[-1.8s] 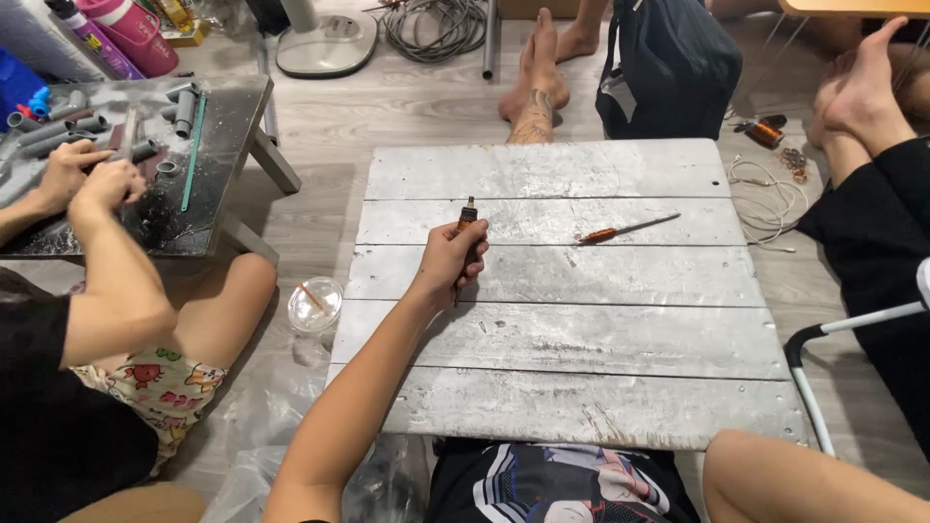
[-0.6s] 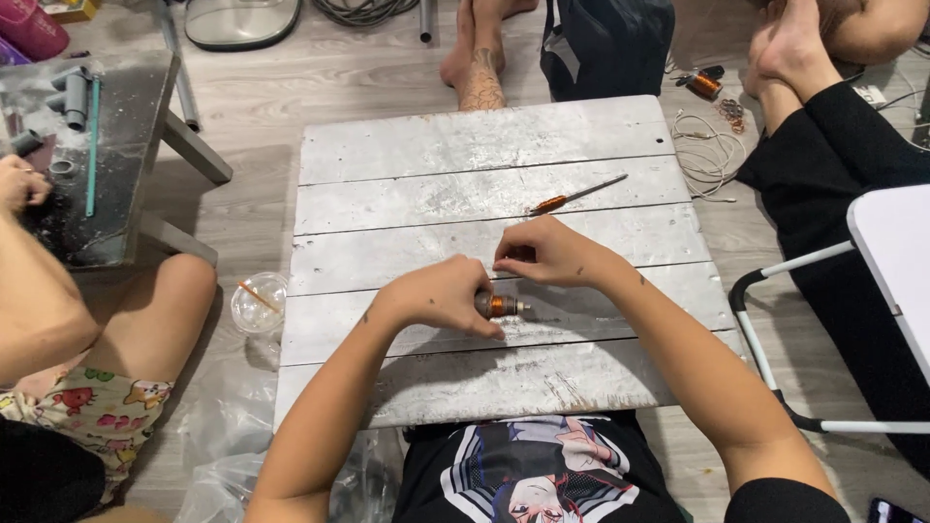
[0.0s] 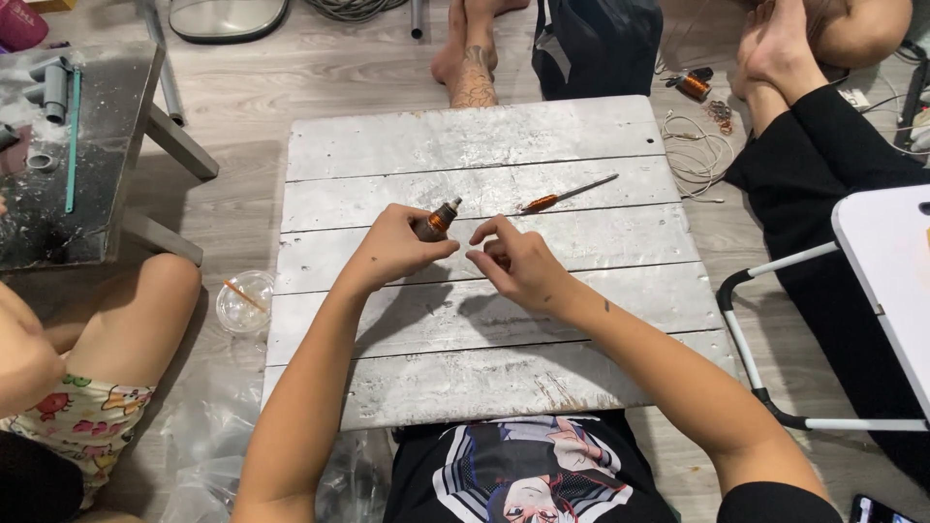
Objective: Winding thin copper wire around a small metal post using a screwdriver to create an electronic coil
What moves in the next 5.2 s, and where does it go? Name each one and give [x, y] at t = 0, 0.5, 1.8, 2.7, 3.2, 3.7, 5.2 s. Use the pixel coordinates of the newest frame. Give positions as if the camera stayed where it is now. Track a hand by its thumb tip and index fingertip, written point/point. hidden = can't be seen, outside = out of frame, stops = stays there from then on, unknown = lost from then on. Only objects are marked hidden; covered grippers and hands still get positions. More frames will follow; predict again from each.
dark metal post with copper wire coil: [436, 222] [455, 266] [464, 265] [455, 243] [469, 283] [460, 255] [457, 252]
left hand: [447, 248]/[433, 253] [472, 298]/[458, 293] [486, 289]/[473, 291] [472, 265]/[455, 269] [473, 307]/[466, 305] [468, 279]/[451, 276] [475, 279]/[451, 282]
right hand: [474, 257]/[476, 248] [481, 254]/[483, 253] [496, 250]/[487, 252] [487, 260]/[489, 265] [482, 256]/[483, 258] [477, 267]/[476, 263] [475, 257]/[476, 255]

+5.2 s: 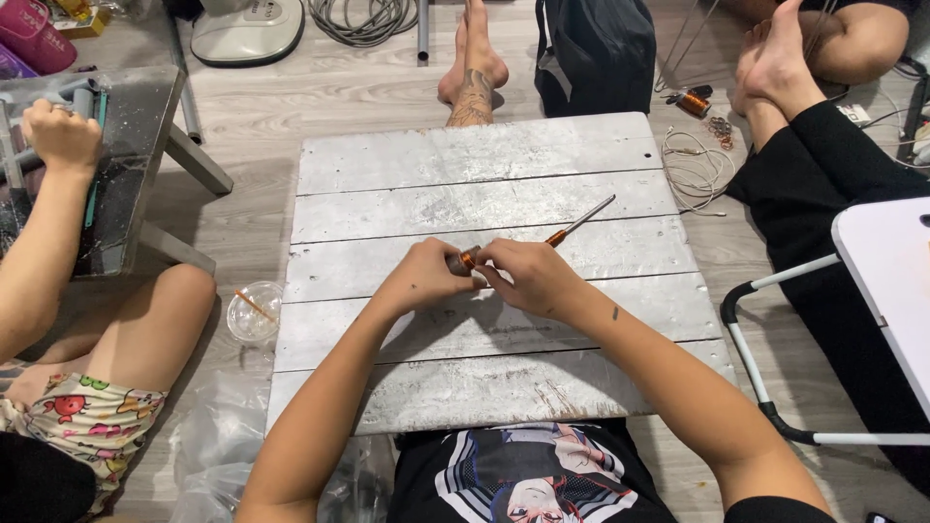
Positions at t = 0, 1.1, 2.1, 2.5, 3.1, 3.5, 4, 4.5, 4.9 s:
dark metal post with copper wire coil: [464, 261] [477, 277] [472, 262] [453, 244] [428, 219] [382, 195] [174, 164] [31, 186] [288, 171]
orange and gray pen: [578, 222] [578, 222] [578, 222] [578, 222] [535, 230] [543, 204] [685, 138] [716, 153] [592, 210]
left hand: [481, 288]/[458, 291] [487, 295]/[463, 302] [481, 277]/[466, 263] [472, 264]/[455, 249] [449, 211]/[441, 239] [398, 183]/[404, 199] [165, 128]/[183, 151] [4, 141]/[39, 168] [312, 161]/[317, 180]
right hand: [481, 266]/[482, 264] [487, 261]/[490, 261] [478, 260]/[478, 260] [479, 265]/[479, 264] [531, 251]/[521, 230] [532, 212]/[530, 204] [673, 151]/[677, 146] [703, 161]/[706, 158] [567, 205]/[567, 199]

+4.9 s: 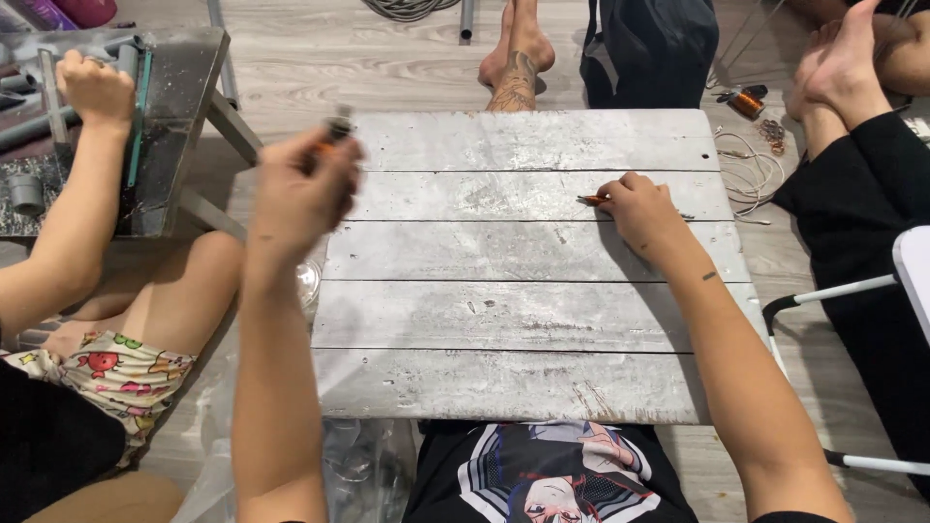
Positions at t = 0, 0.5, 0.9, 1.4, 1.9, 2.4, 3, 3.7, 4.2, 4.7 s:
dark metal post with copper wire coil: [330, 148] [518, 212] [509, 238] [524, 267] [502, 236] [508, 252] [504, 245] [525, 276] [524, 251] [529, 216]
left hand: [356, 139]/[359, 159] [544, 223]/[525, 232] [530, 253]/[509, 259] [534, 290]/[510, 289] [514, 260]/[505, 259] [519, 281]/[504, 276] [517, 265]/[495, 281] [534, 296]/[522, 292] [525, 263]/[510, 257] [527, 204]/[533, 237]
right hand: [602, 201]/[603, 195] [561, 231]/[548, 211] [535, 257]/[542, 255] [537, 255]/[535, 253] [532, 246]/[534, 251] [529, 255]/[530, 253] [529, 253]/[526, 255] [538, 266]/[545, 262] [535, 252]/[543, 247] [556, 223]/[546, 207]

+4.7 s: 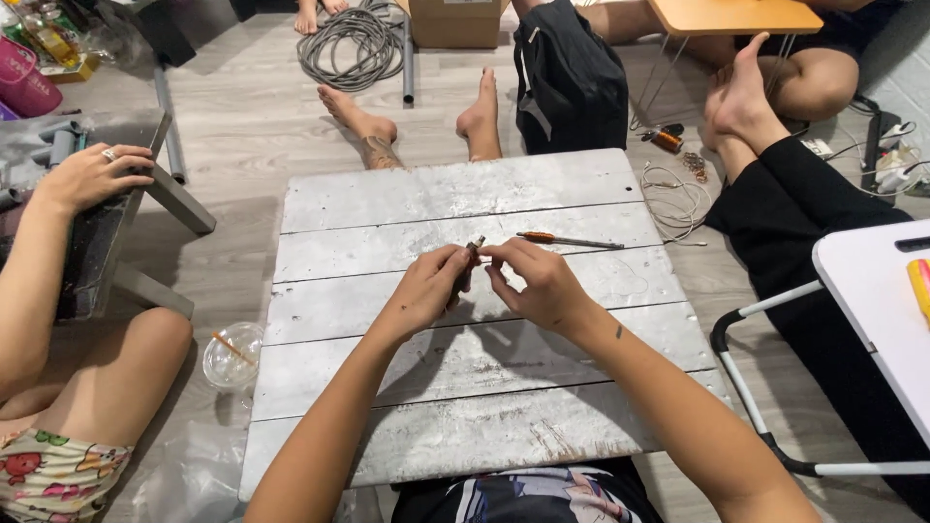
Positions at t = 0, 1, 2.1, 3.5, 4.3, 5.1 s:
left hand: [463, 249]/[473, 279] [462, 245]/[479, 257] [473, 249]/[480, 251] stops
right hand: [490, 265]/[478, 251] [498, 252]/[494, 249] [492, 256]/[488, 250] [504, 242]/[503, 250] [509, 254]/[501, 248] [498, 262]/[502, 262]

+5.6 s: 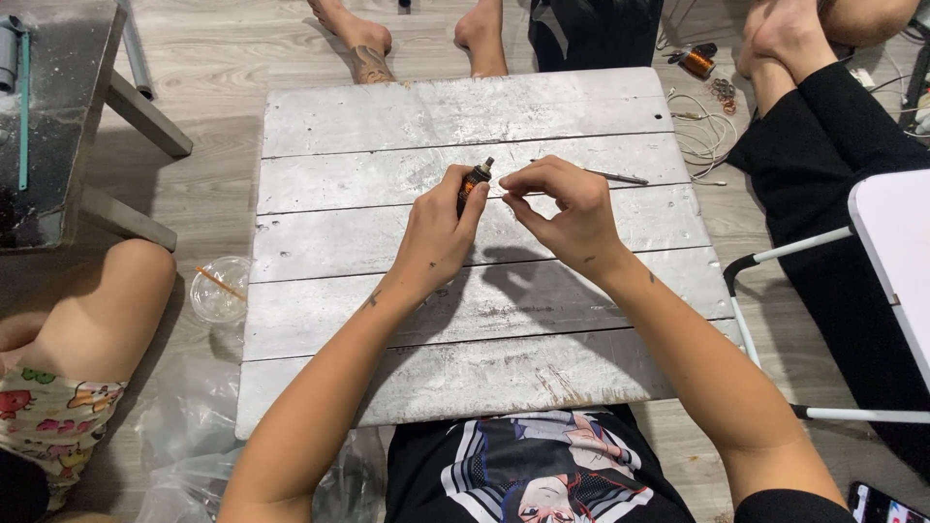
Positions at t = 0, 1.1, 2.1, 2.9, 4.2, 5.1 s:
right hand: [510, 193]/[507, 189] [522, 178]/[515, 181] [504, 194]/[495, 192] [511, 185]/[505, 178] [504, 206]/[502, 201] [513, 191]/[504, 183]

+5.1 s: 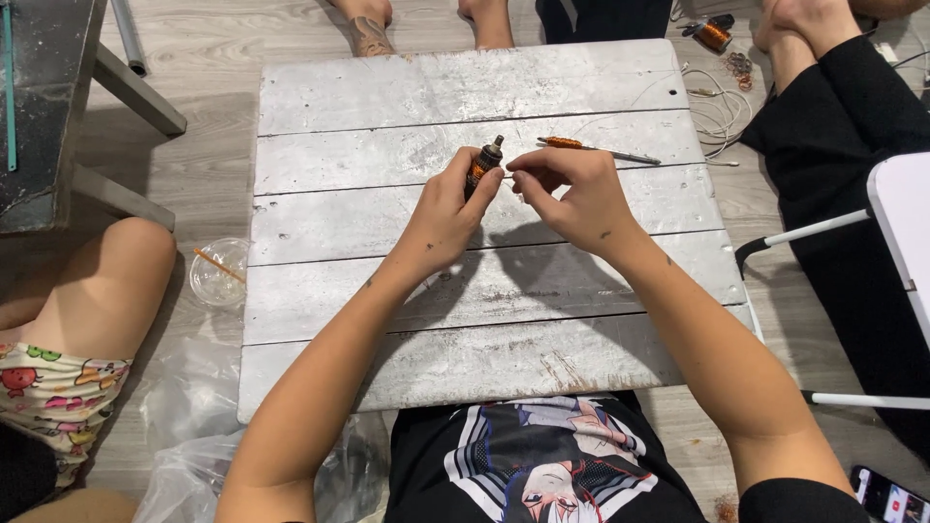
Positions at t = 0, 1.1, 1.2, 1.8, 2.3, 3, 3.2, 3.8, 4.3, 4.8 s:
dark metal post with copper wire coil: [482, 167] [482, 167] [480, 168] [467, 158] [470, 161] [447, 149] [443, 146] [476, 165] [460, 157] [449, 152]
left hand: [500, 172]/[497, 181] [498, 170]/[498, 178] [497, 170]/[498, 178] [481, 156]/[489, 168] [484, 157]/[491, 172] [453, 139]/[470, 146] [452, 135]/[470, 144] [482, 155]/[500, 167] [462, 145]/[479, 154] [462, 138]/[470, 156]
right hand: [522, 175]/[512, 167] [515, 195]/[506, 184] [516, 198]/[506, 185] [512, 193]/[504, 170] [527, 186]/[511, 175] [514, 184]/[514, 182] [516, 178]/[518, 179] [514, 179]/[519, 180] [525, 175]/[531, 178] [545, 161]/[550, 170]

